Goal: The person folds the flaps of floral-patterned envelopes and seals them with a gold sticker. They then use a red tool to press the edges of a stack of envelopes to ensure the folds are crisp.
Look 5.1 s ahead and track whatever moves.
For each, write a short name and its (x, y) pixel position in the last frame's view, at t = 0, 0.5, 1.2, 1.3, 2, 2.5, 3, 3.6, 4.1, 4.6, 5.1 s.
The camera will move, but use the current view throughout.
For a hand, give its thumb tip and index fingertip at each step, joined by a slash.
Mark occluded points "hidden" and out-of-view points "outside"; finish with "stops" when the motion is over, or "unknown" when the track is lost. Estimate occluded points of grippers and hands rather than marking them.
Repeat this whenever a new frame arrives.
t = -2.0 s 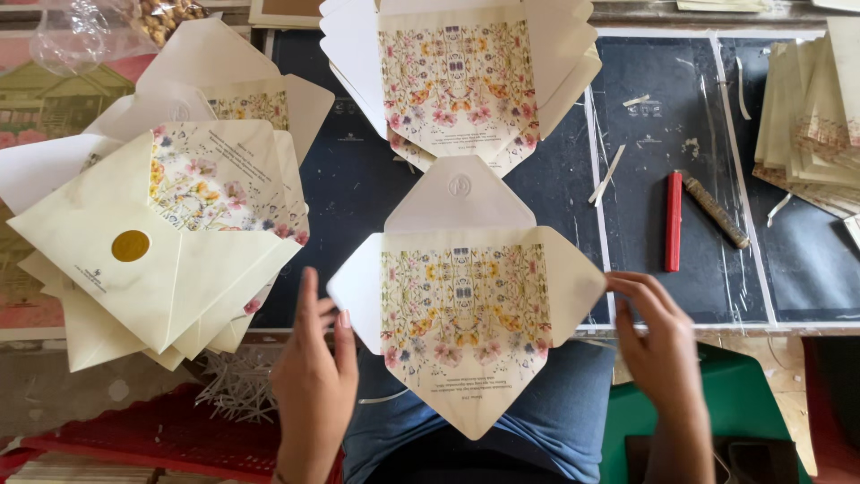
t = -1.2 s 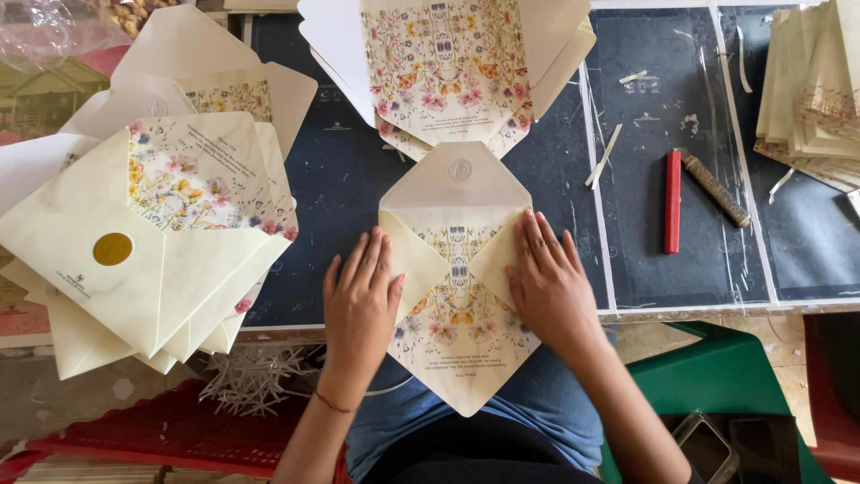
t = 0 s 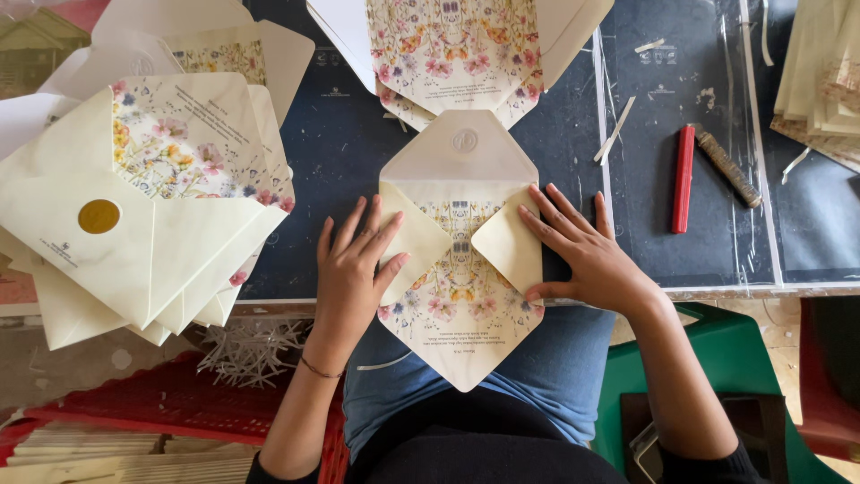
floral envelope with gold seal: (461, 247) (464, 254) (460, 269) (460, 270) (459, 292) (344, 219) (102, 200) stops
floral envelope with gold seal: (457, 34) (457, 34) (457, 34) (457, 34) (457, 34) (450, 30) (458, 211) (460, 266) (461, 271) (463, 269) (458, 275)
left hand: (406, 255)/(403, 217) (403, 240)/(381, 209) (402, 234)/(441, 184) (402, 237)/(440, 196) (436, 263)/(429, 211) (254, 273)/(256, 278) (154, 267)/(111, 250) (380, 222)/(370, 190) (379, 233)/(378, 209) (344, 278)/(283, 238) (398, 276)/(382, 236)
right hand: (524, 303)/(519, 212) (521, 241)/(539, 163) (513, 241)/(499, 228) (512, 240)/(495, 228) (474, 332)/(441, 318) (465, 183)/(446, 107) (489, 308)/(459, 292) (527, 211)/(537, 180) (534, 216)/(537, 198) (651, 260)/(621, 236) (517, 266)/(526, 214)

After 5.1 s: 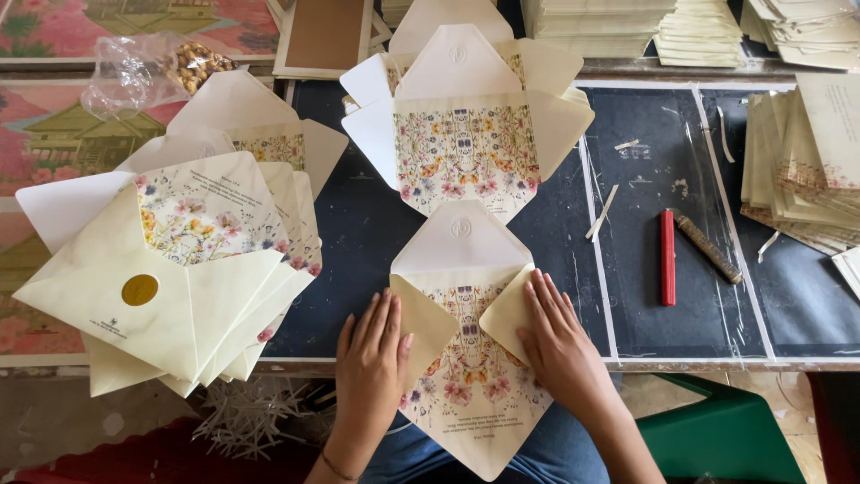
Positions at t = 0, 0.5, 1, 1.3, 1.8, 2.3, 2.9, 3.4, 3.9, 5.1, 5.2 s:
floral envelope with gold seal: (466, 336) (469, 328) (471, 327) (472, 326) (471, 325) (471, 340) (471, 340) (472, 342) (470, 340) (437, 302) (440, 304)
left hand: (410, 336)/(398, 298) (414, 325)/(410, 287) (419, 363)/(415, 292) (423, 338)/(416, 289) (417, 317)/(397, 286) (422, 318)/(444, 248) (456, 312)/(446, 267) (458, 319)/(489, 280) (481, 316)/(485, 274) (362, 288)/(365, 278) (360, 296)/(363, 288)
right hand: (521, 331)/(528, 282) (517, 327)/(526, 283) (534, 375)/(513, 293) (527, 372)/(515, 293) (519, 335)/(532, 230) (515, 338)/(494, 286) (522, 334)/(514, 287) (534, 382)/(516, 317) (534, 369)/(525, 313) (581, 301)/(570, 289) (571, 300)/(556, 289)

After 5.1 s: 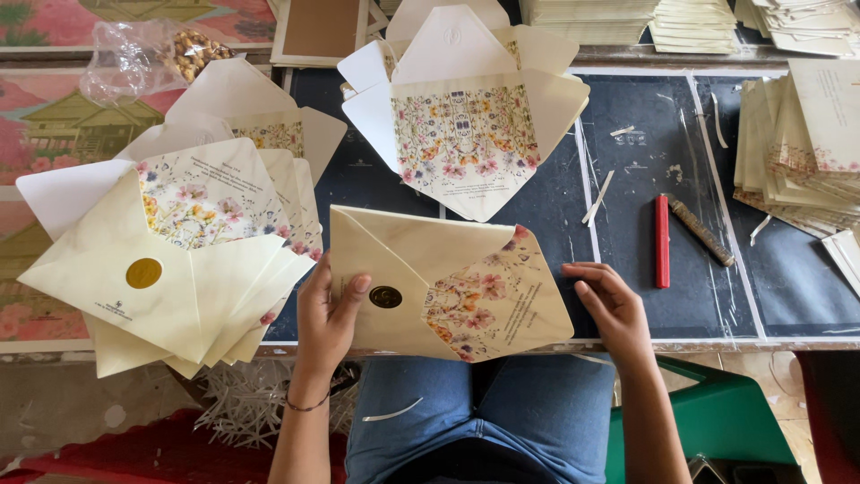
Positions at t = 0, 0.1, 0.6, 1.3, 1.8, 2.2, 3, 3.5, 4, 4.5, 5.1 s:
floral envelope with gold seal: (437, 286) (440, 288) (466, 332) (237, 248) (164, 248) stops
floral envelope with gold seal: (464, 124) (464, 124) (464, 124) (464, 124) (469, 164) (471, 307) (467, 314) (467, 314) (469, 321) (473, 309) (470, 312)
curled white paper strip: hidden hidden hidden hidden hidden (379, 207) (345, 207) (334, 215) stops
left hand: (363, 271)/(366, 262) (362, 279)/(364, 272) (453, 303)/(471, 275) (102, 233)/(97, 228) (213, 234)/(173, 187) (423, 289)/(423, 266) (338, 224)/(338, 206) (397, 274)/(392, 246) (393, 283)/(393, 267) (368, 338)/(344, 296) (417, 316)/(410, 282)
right hand: (577, 284)/(567, 272) (568, 282)/(553, 272) (515, 308)/(502, 292) (515, 211)/(505, 185) (494, 251)/(484, 238) (505, 338)/(501, 319) (523, 282)/(522, 268) (545, 274)/(543, 249) (547, 278)/(535, 261) (615, 328)/(590, 310) (516, 309)/(519, 272)

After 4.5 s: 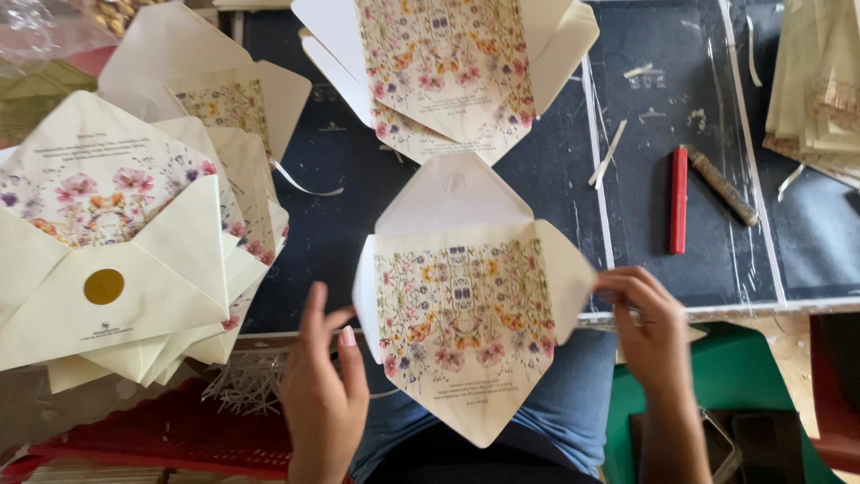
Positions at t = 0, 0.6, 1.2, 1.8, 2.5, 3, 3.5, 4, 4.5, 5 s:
floral envelope with gold seal: (464, 296) (462, 293) (462, 279) (463, 281) (464, 298) (478, 327) (203, 221) (85, 248) stops
floral envelope with gold seal: (446, 47) (446, 47) (446, 47) (446, 47) (446, 47) (446, 47) (441, 91) (448, 281) (454, 282) (456, 283)
left hand: (348, 335)/(317, 292) (406, 298)/(395, 263) (401, 322)/(405, 251) (402, 273)/(373, 203) (409, 275)/(427, 231) (449, 315)/(422, 250) (129, 328)/(71, 292) (158, 315)/(104, 289) (373, 242)/(363, 215) (374, 245)/(372, 225)
right hand: (621, 303)/(594, 285) (513, 286)/(515, 245) (529, 331)/(517, 243) (520, 282)/(513, 178) (509, 275)/(479, 238) (494, 246)/(471, 232) (437, 232)/(443, 152) (488, 422)/(465, 334) (527, 226)/(529, 198) (529, 228)/(535, 201)

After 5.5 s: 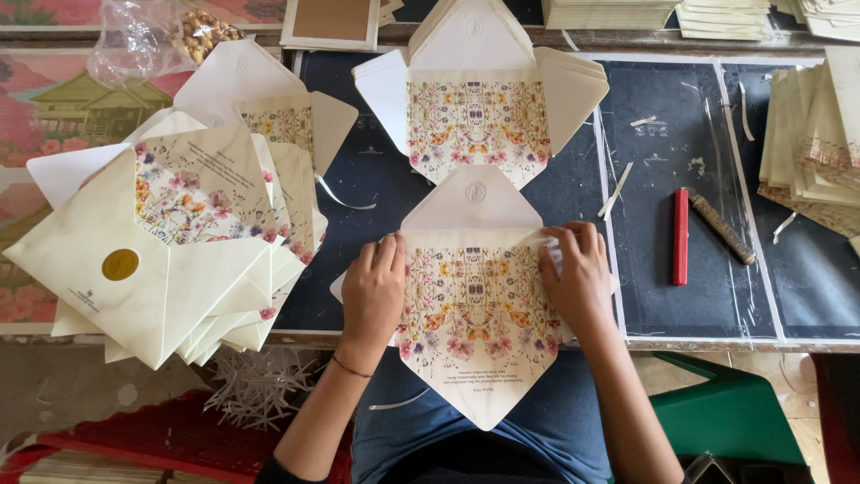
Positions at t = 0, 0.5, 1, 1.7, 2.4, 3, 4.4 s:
floral envelope with gold seal: (476, 293) (478, 294) (478, 293) (477, 288) (477, 291) (476, 307) (118, 180)
left hand: (400, 257)/(401, 239) (372, 308)/(331, 268) (429, 297)/(419, 260) (419, 324)/(426, 263) (429, 288)/(399, 244) (416, 274)/(441, 212) (54, 283)/(12, 262)
right hand: (546, 249)/(547, 236) (634, 297)/(614, 287) (527, 296)/(526, 258) (539, 340)/(526, 260) (532, 276)/(543, 194) (530, 272)/(493, 254) (668, 243)/(686, 233)

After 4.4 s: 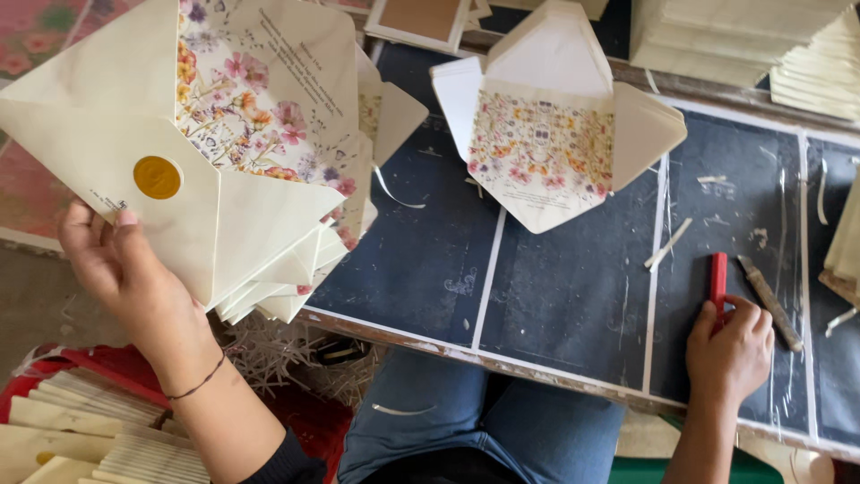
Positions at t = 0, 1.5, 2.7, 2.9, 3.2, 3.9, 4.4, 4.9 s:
floral envelope with gold seal: (202, 134) (479, 342) (250, 171) (237, 189) stops
stack of unfolded floral envelopes: (542, 134) (542, 134) (542, 134) (542, 134) (542, 134) (546, 142) (544, 193) (545, 224)
red stick tool: (718, 293) (717, 298) (716, 296) (712, 294) (705, 277) (563, 29) (559, 94) (562, 126)
left hand: (127, 221)/(96, 193) (483, 320)/(514, 296) (177, 211)/(116, 190) (170, 208)/(72, 231) (555, 133)/(564, 75) (570, 136)/(571, 99) (563, 183)/(568, 140) (571, 223)/(569, 186)
right hand: (711, 308)/(732, 303) (523, 333)/(522, 296) (699, 304)/(735, 298) (709, 313)/(725, 314) (710, 303)/(717, 301) (577, 24)/(567, 37) (563, 124)/(564, 99) (569, 145)/(569, 134)

